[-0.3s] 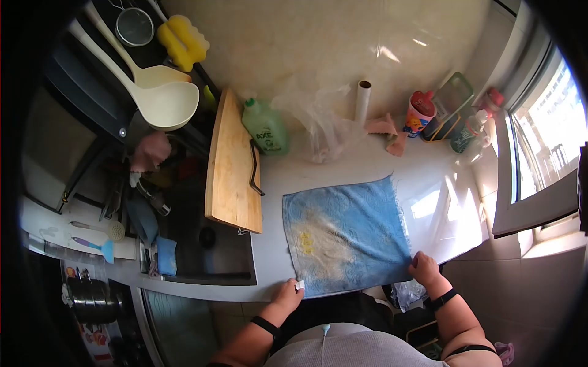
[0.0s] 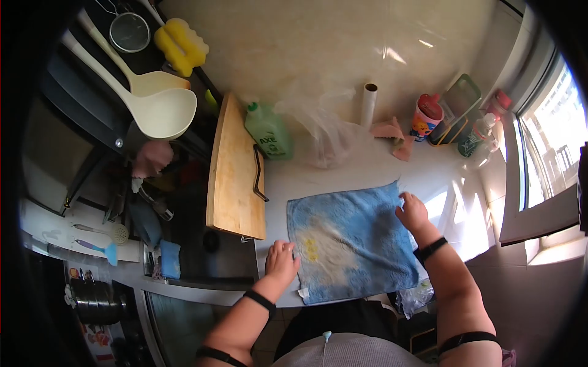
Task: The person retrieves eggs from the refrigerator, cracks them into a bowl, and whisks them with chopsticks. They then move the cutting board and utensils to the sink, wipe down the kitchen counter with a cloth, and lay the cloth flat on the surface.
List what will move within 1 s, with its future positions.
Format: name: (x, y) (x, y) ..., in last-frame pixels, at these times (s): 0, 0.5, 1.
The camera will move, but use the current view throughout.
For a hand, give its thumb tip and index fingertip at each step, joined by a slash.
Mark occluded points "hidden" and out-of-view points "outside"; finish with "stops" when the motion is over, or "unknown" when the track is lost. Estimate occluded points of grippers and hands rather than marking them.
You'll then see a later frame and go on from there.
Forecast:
stained blue cloth: (352, 244) (355, 238) (355, 230)
left hand: (298, 258)/(293, 246) (317, 226)/(314, 206) (315, 264)/(316, 242)
right hand: (399, 208)/(402, 198) (401, 174)/(400, 171) (408, 256)/(405, 250)

